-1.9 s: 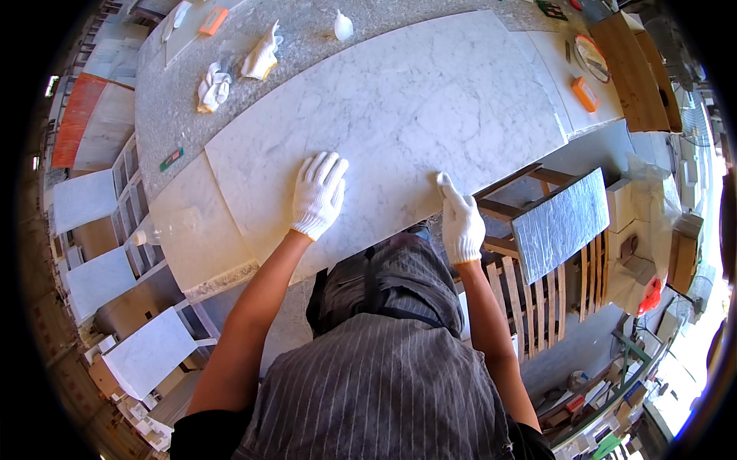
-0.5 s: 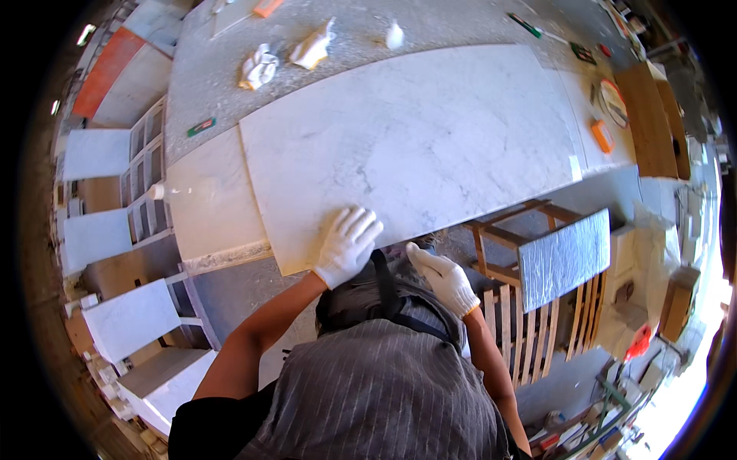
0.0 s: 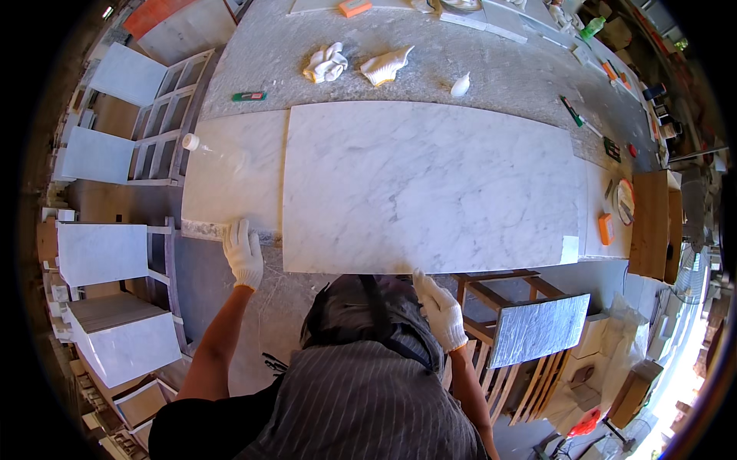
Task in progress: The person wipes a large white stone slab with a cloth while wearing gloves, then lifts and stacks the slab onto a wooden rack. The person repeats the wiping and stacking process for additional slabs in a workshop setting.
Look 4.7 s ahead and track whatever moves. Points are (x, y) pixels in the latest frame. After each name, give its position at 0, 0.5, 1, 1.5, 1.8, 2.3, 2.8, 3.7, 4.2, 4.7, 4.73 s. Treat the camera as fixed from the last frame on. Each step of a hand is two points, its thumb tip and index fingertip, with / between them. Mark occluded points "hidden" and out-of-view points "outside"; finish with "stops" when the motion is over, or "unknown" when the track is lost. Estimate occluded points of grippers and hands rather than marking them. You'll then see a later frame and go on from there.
large white marble slab: (432, 186) (432, 186) (432, 186) (432, 186) (432, 186) (437, 185) (441, 189) (437, 204) (432, 208) (439, 209) (439, 209)
small folded white cloth: (418, 277) (445, 263) (474, 270) (427, 101) (409, 90) stops
left hand: (257, 237)/(249, 222) (407, 253)/(417, 234) (287, 187)/(279, 171) (284, 276)/(280, 266) (281, 268)/(293, 277) (296, 241)/(305, 245) (308, 262)/(316, 261) (286, 258)/(296, 261) (280, 271)/(291, 276) (293, 294)/(300, 300) (293, 294)/(300, 299)
right hand: (426, 293)/(424, 276) (443, 284)/(443, 270) (464, 286)/(464, 275) (418, 136)/(433, 109) (424, 227)/(432, 202) (501, 270)/(502, 266) (503, 252)/(493, 253) (490, 269)/(481, 277) (561, 205)/(567, 198) (561, 185)/(564, 176) (562, 185)/(565, 176)

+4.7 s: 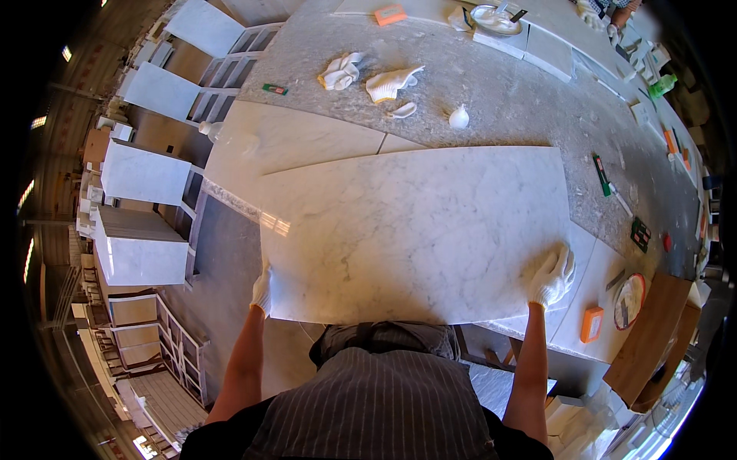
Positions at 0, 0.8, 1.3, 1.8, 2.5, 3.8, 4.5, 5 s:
large white marble slab: (417, 236) (403, 239) (387, 232) (384, 233) (423, 232) (410, 235) (398, 234) (385, 231)
right hand: (555, 255)/(563, 246) (556, 249)/(563, 241) (552, 244)/(563, 234) (528, 252)/(540, 238) (466, 303)/(463, 282) (552, 274)/(568, 261) (475, 253)/(480, 232) (545, 224)/(563, 216)

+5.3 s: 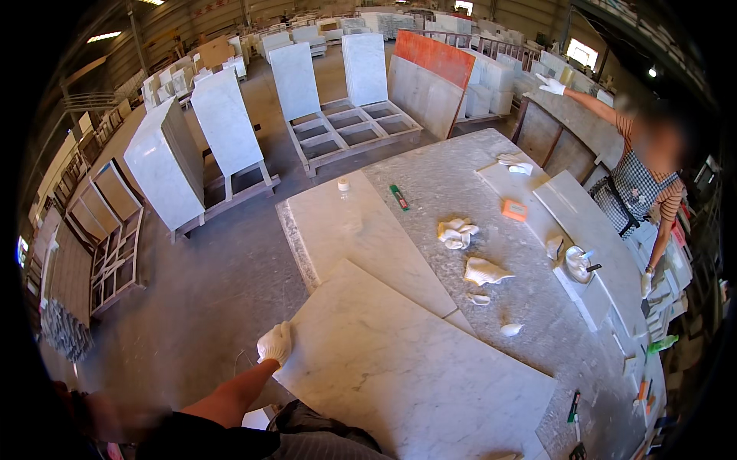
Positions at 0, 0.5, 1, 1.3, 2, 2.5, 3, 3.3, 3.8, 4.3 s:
large white marble slab: (403, 368) (404, 367) (404, 364) (409, 363) (418, 370) (423, 374) (421, 377) (416, 384) (407, 381) (367, 373)
left hand: (286, 324)/(284, 334) (284, 324)/(283, 335) (287, 326)/(286, 336) (287, 326)/(288, 336) (291, 326)/(293, 336) (317, 294)/(319, 309) (302, 288)/(304, 300) (289, 293)/(298, 306) (277, 297)/(280, 306) (253, 292)/(259, 306)
right hand: (523, 417)/(537, 417) (528, 412)/(539, 414) (534, 404)/(544, 408) (538, 405)/(546, 411) (555, 413)/(552, 421) (553, 418)/(548, 425) (545, 418)/(537, 425) (548, 417)/(539, 425) (540, 412)/(534, 418) (520, 422)/(516, 425)

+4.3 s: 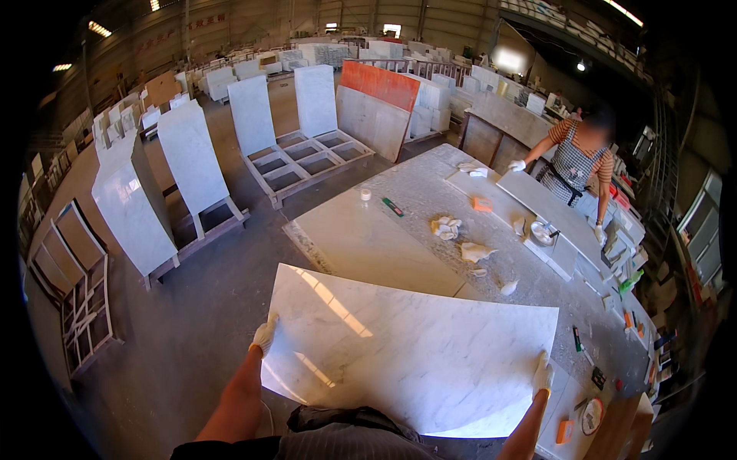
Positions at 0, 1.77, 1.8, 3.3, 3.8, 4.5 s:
large white marble slab: (409, 356) (220, 289) (225, 281) (262, 176) (284, 149) (312, 123)
left hand: (272, 316)/(275, 331) (144, 429)/(147, 425) (149, 435)/(151, 430) (156, 212)/(160, 212) (191, 177)/(198, 180) (229, 147)/(237, 149)
right hand: (545, 353)/(540, 363) (260, 184)/(258, 196) (265, 177)/(261, 192) (351, 142)/(351, 148) (363, 123)/(364, 126) (381, 104)/(377, 109)

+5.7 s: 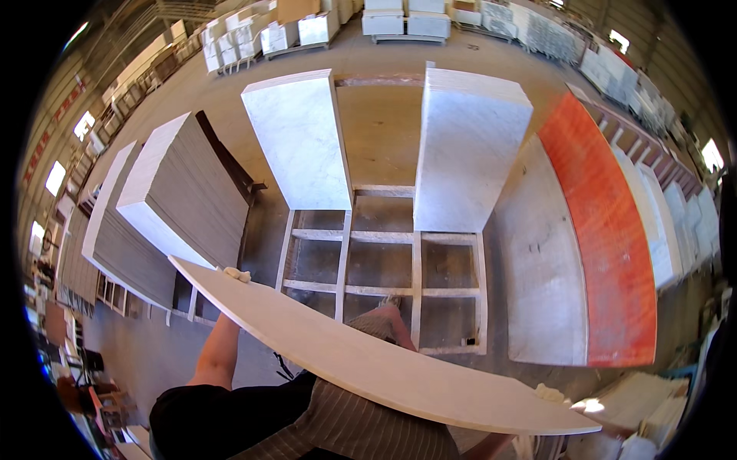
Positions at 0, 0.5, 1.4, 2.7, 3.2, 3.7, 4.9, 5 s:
large white marble slab: (368, 362) (363, 293) (444, 260) (364, 259) (374, 228) (464, 174) (489, 226) (485, 214)
left hand: (223, 271)/(236, 280) (230, 250)/(230, 257) (202, 230)/(220, 235) unknown
right hand: (554, 383)/(548, 375) (558, 302)/(555, 298) (557, 262)/(546, 261) (451, 281)/(446, 276) (459, 275)/(448, 270) (464, 277)/(463, 275) (573, 198)/(568, 205) (575, 200)/(564, 204)

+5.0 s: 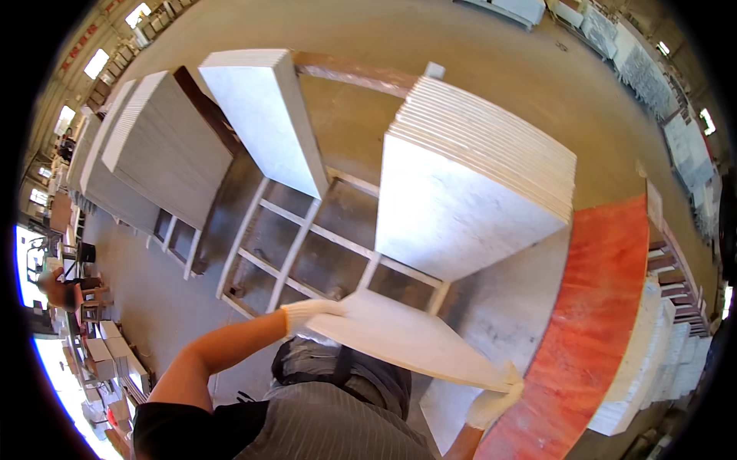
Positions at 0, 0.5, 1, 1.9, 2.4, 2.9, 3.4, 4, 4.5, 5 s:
large white marble slab: (403, 336) (388, 353) (388, 354) (393, 320) (396, 319) (398, 318) (435, 254) (453, 198) stops
left hand: (345, 310)/(349, 317) (341, 332)/(343, 339) (337, 332)/(336, 339) (347, 290)/(346, 297) (347, 283)/(346, 293) (350, 281)/(347, 291) (368, 213)/(379, 233) (297, 394)/(295, 392) (293, 327)/(295, 321) (233, 380)/(242, 384)
right hand: (522, 382)/(510, 374) (483, 374)/(467, 372) (476, 371)/(462, 373) (486, 335)/(471, 335) (486, 332)/(472, 332) (489, 330)/(474, 330) (517, 285)/(500, 286) (444, 274)/(434, 280) (386, 271)/(375, 280) (263, 277)/(262, 289)

